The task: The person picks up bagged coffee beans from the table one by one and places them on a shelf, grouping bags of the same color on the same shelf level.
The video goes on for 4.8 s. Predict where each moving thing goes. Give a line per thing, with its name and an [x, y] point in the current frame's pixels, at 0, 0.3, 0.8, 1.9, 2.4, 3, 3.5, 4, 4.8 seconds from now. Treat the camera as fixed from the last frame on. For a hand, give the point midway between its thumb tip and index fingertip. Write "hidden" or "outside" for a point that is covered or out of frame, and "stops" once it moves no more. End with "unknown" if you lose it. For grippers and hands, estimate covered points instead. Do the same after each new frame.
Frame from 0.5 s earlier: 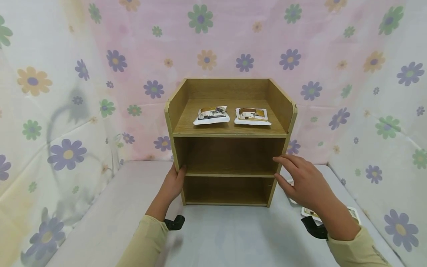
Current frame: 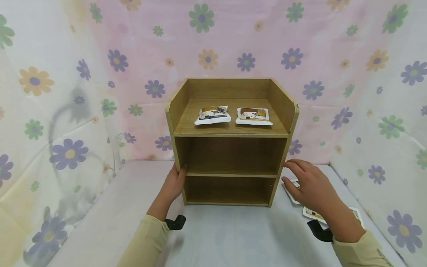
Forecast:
dark blue and white coffee bag: [296, 190] [296, 190] [296, 190] [296, 190] [296, 190] [296, 190] [296, 190] [304, 185] [296, 187]
right hand: [278, 173] [280, 174] [282, 175] [284, 179] [283, 182] [283, 184] [281, 188] [284, 191] [291, 192]

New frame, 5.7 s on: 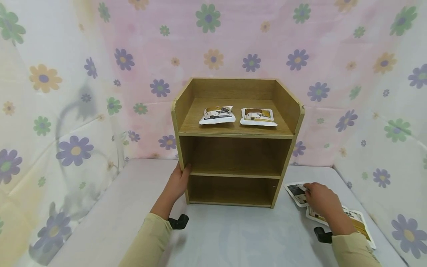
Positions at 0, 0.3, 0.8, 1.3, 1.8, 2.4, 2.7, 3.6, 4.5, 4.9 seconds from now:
dark blue and white coffee bag: [306, 189] [305, 190] [304, 193] [302, 194] [299, 195] [293, 194] [288, 191] [276, 178] [257, 165] [256, 165]
right hand: [301, 191] [303, 190] [303, 189] [301, 187] [299, 188] [294, 185] [290, 182] [277, 171] [259, 163] [253, 171]

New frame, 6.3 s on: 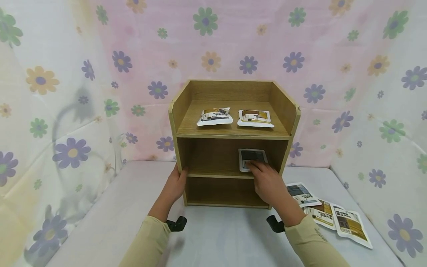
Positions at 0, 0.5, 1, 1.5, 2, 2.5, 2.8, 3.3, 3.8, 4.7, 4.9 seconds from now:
right hand: [246, 170] [248, 172] [250, 176] [257, 181] [264, 186] [269, 190] [274, 192] [279, 196] [284, 199] [292, 201] [293, 203]

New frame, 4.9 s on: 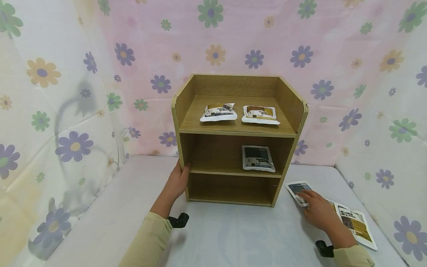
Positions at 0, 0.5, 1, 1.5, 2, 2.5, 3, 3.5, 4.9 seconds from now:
dark blue and white coffee bag: [301, 192] [301, 192] [300, 191] [299, 191] [296, 194] [295, 197] [297, 199] [299, 202] [285, 224]
right hand: [297, 202] [299, 201] [296, 199] [295, 196] [294, 191] [295, 188] [299, 188] [300, 187] [285, 189]

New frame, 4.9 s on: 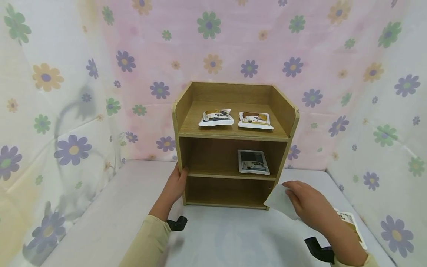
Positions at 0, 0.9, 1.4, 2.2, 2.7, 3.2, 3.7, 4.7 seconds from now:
dark blue and white coffee bag: [281, 201] [264, 193] [255, 185] [234, 171] [221, 163] [209, 166] [208, 170] [212, 162]
right hand: [280, 190] [262, 183] [252, 176] [231, 163] [218, 156] [205, 166] [200, 177] [201, 172]

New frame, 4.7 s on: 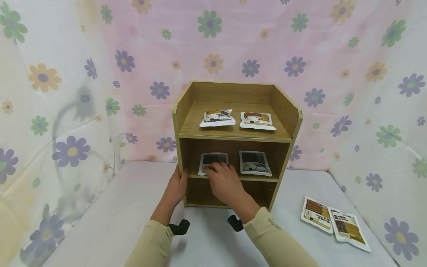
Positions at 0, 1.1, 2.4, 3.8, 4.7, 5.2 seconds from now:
right hand: [202, 173] [204, 170] [226, 184] [259, 198] [280, 206] [292, 209]

